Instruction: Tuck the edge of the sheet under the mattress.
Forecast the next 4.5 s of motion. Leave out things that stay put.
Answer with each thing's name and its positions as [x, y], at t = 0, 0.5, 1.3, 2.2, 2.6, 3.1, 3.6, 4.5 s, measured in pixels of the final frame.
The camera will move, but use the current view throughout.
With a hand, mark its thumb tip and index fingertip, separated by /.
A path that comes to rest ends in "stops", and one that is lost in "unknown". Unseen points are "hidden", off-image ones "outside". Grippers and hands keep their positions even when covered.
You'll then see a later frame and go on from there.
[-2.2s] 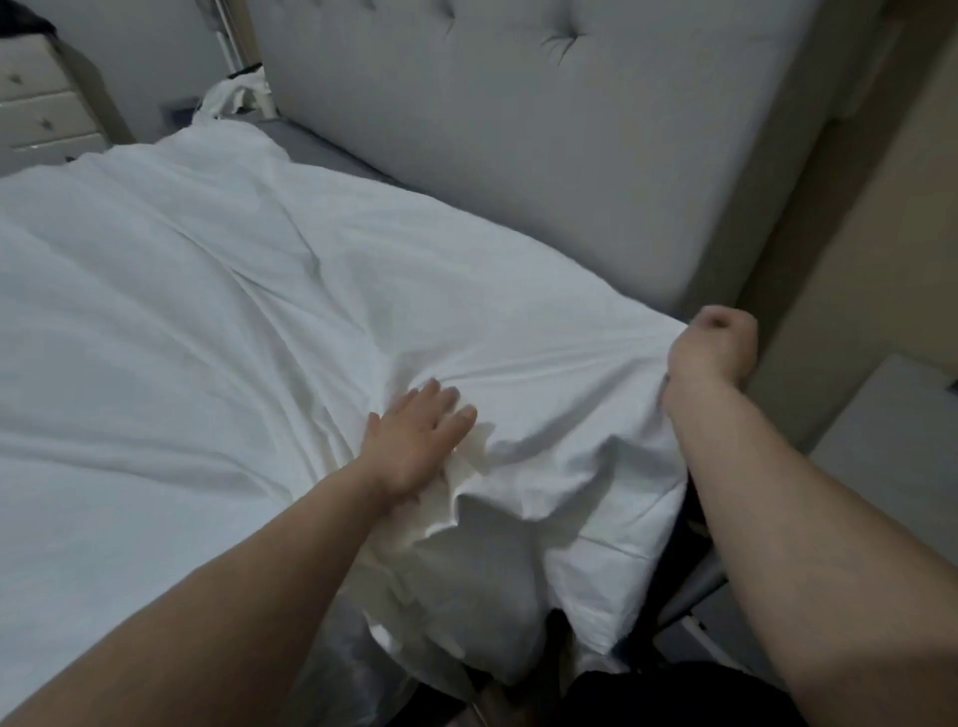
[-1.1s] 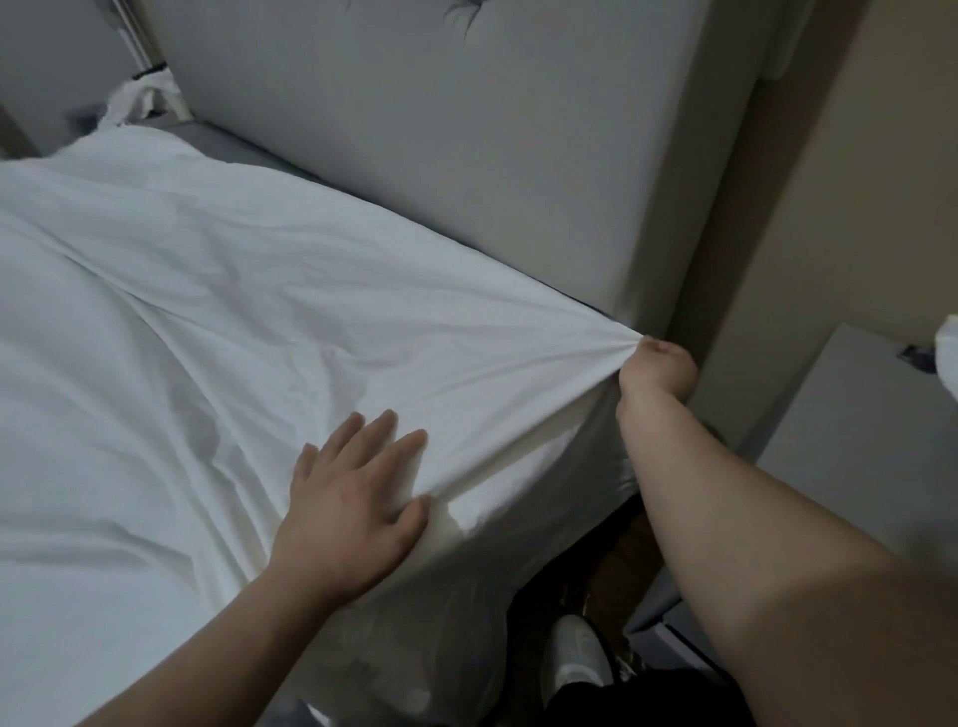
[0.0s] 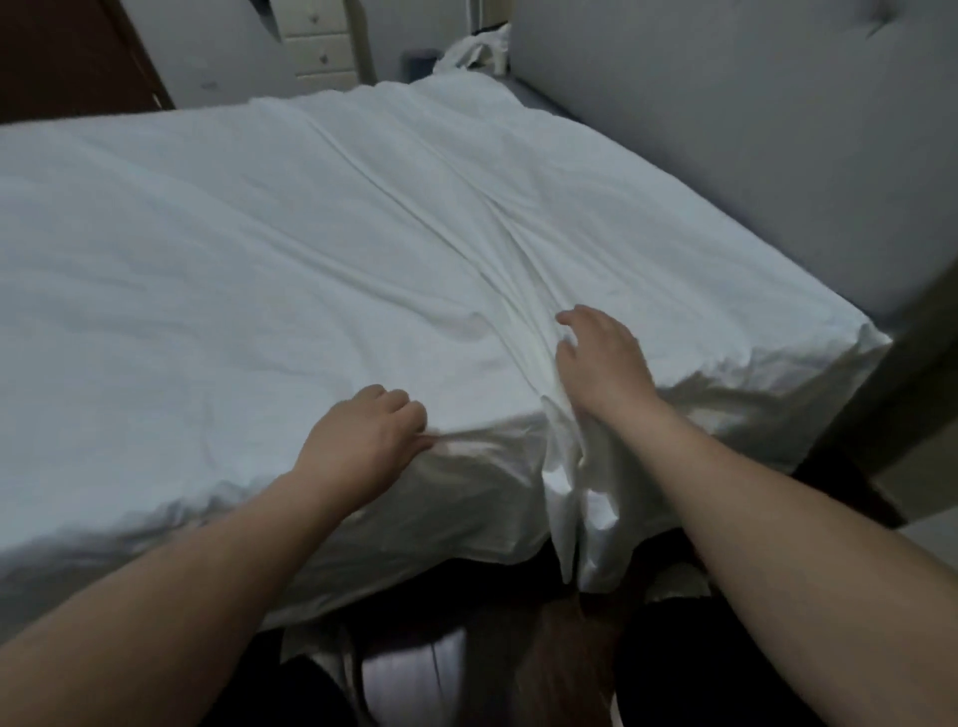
white bed sheet: [359, 292] [310, 319] [337, 309] [367, 313] [254, 296] [112, 324] [20, 366] outside
left hand: [433, 436]/[402, 434] [203, 526]/[184, 523] [300, 464]/[296, 467] [436, 461]/[443, 407] [151, 474]/[156, 468] [67, 500]/[44, 522] outside outside
right hand: [564, 343]/[559, 318] [551, 336]/[562, 355] [602, 343]/[611, 360] [640, 376]/[650, 350] [329, 386]/[332, 350] [221, 405]/[260, 383] [245, 412]/[300, 399] [21, 496]/[85, 464]

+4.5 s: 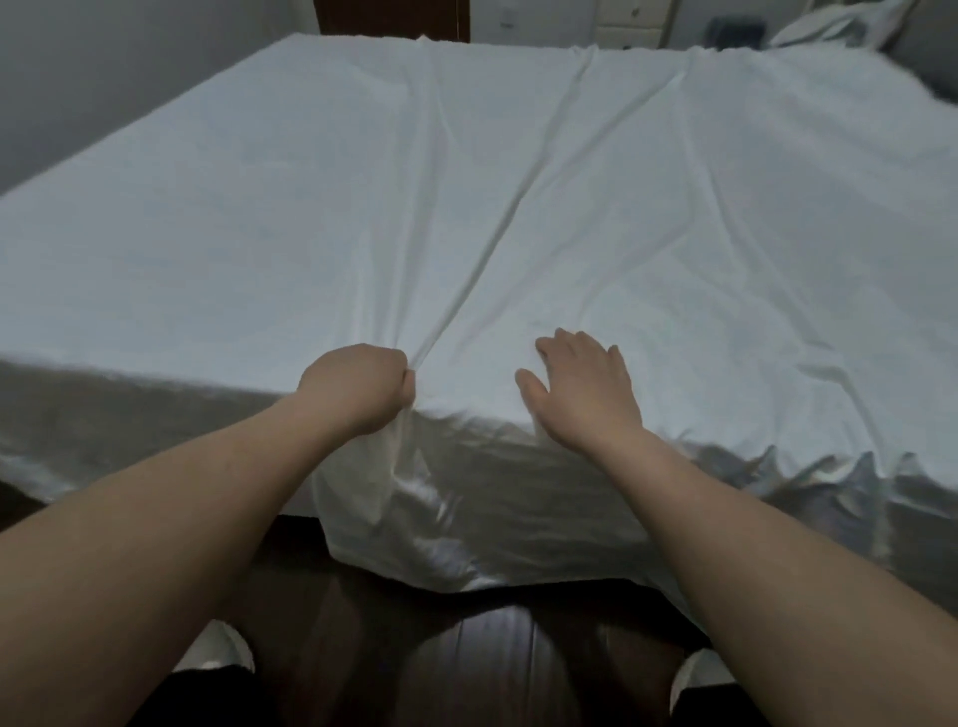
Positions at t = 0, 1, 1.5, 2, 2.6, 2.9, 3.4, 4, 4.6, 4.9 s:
white bed sheet: [524, 247] [623, 266] [698, 274] [683, 280] [444, 230] [318, 249] [246, 228] [280, 260] [358, 243] [371, 230]
left hand: [402, 365]/[385, 386] [497, 397]/[465, 385] [637, 429]/[628, 421] [654, 485]/[623, 468] [283, 378]/[291, 352] [170, 394]/[154, 385] [58, 393]/[62, 384] outside [136, 352]/[133, 380] [93, 322]/[71, 342]
right hand: [526, 372]/[543, 360] [752, 436]/[771, 393] [919, 457]/[935, 453] [955, 503]/[953, 463] [390, 353]/[401, 321] [230, 340]/[237, 325] [208, 305]/[216, 300] [236, 379]/[282, 334] [214, 420]/[243, 359] [223, 307]/[251, 315]

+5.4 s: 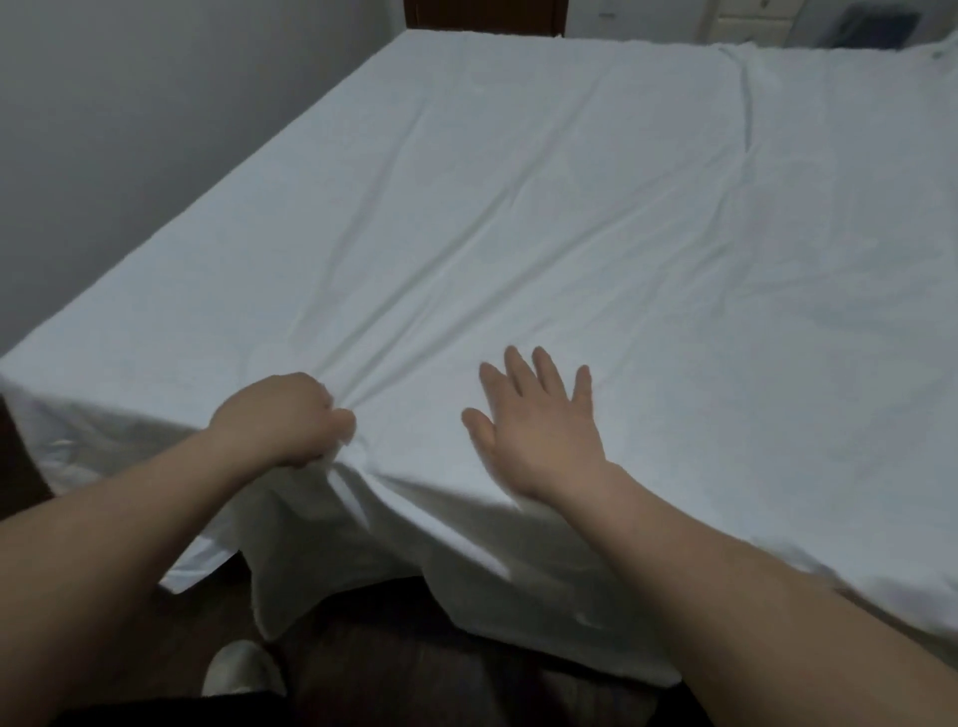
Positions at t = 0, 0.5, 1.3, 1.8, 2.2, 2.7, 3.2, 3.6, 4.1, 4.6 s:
white bed sheet: [584, 262] [489, 311] [278, 298] [270, 298] [283, 295] [348, 286] [560, 288] [792, 351] [792, 351] outside
left hand: [344, 420]/[316, 444] [190, 427]/[166, 460] [31, 378]/[64, 402] outside [50, 362]/[48, 339] [139, 385]/[131, 348] [293, 450]/[289, 424] [678, 557]/[698, 484] outside outside
right hand: [477, 406]/[489, 362] [376, 415]/[399, 383] [89, 411]/[120, 380] [140, 386]/[182, 355] [151, 381]/[196, 346] [209, 348]/[237, 330] [564, 428]/[598, 389] outside outside outside

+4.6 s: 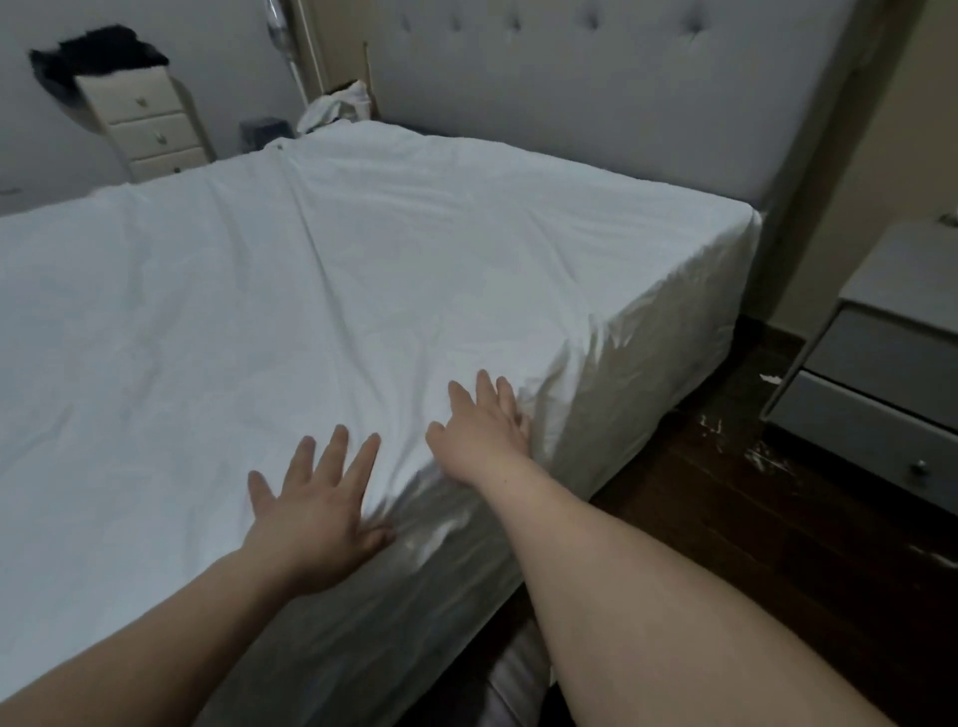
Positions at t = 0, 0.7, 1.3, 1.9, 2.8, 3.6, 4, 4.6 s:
white bed sheet: [314, 330] [296, 349] [323, 334] [332, 332] [331, 341] [335, 332] [337, 327] [392, 261]
left hand: [397, 524]/[371, 428] [387, 468]/[340, 442] [458, 455]/[455, 403] [388, 468]/[391, 474] [432, 471]/[383, 467] [415, 490]/[382, 487] [447, 464]/[408, 459] [614, 392]/[589, 361]
right hand: [438, 422]/[455, 378] [494, 400]/[493, 416] [528, 394]/[526, 409] [526, 423]/[518, 440] [532, 399]/[517, 428] [561, 405]/[545, 428] [594, 375]/[570, 394] [732, 290]/[717, 329]

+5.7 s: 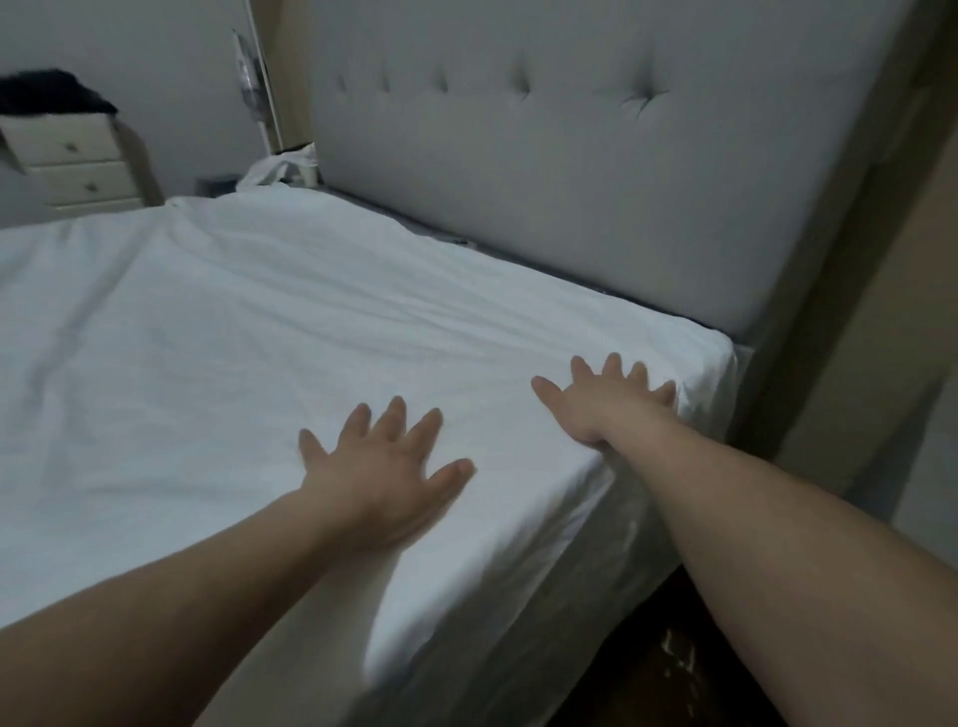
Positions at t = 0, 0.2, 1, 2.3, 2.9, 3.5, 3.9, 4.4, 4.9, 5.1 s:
white bed sheet: [284, 375] [308, 376] [366, 355] [387, 367] [439, 364] [439, 377] [428, 372] [416, 372] [239, 396] [118, 414]
left hand: [470, 460]/[435, 407] [474, 475]/[439, 432] [580, 420]/[540, 394] [573, 424]/[537, 372] [575, 426]/[536, 372] [577, 427]/[538, 376] [577, 428]/[537, 374] [574, 427]/[539, 379] [429, 415]/[393, 384] [211, 473]/[173, 445]
right hand: [542, 375]/[582, 367] [592, 314]/[607, 332] [611, 311]/[616, 299] [687, 338]/[678, 335] [730, 390]/[739, 395] [679, 426]/[721, 390] [717, 388]/[733, 347] [708, 381]/[715, 370] [455, 372]/[452, 347] [276, 413]/[276, 377]

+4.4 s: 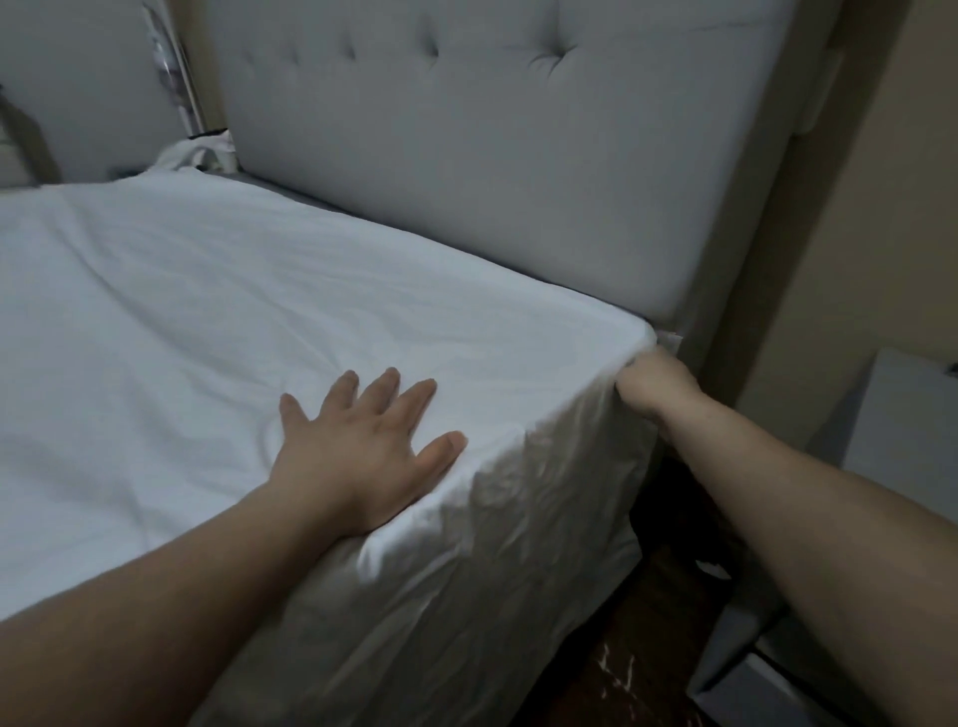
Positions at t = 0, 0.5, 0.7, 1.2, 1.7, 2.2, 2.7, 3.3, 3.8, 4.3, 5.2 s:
white bed sheet: [262, 375] outside outside outside outside hidden hidden hidden hidden hidden hidden
left hand: [457, 436]/[427, 379] [255, 430]/[228, 391] outside outside unknown
right hand: [629, 375]/[639, 362] [306, 374]/[316, 342] [8, 438]/[40, 387] outside unknown

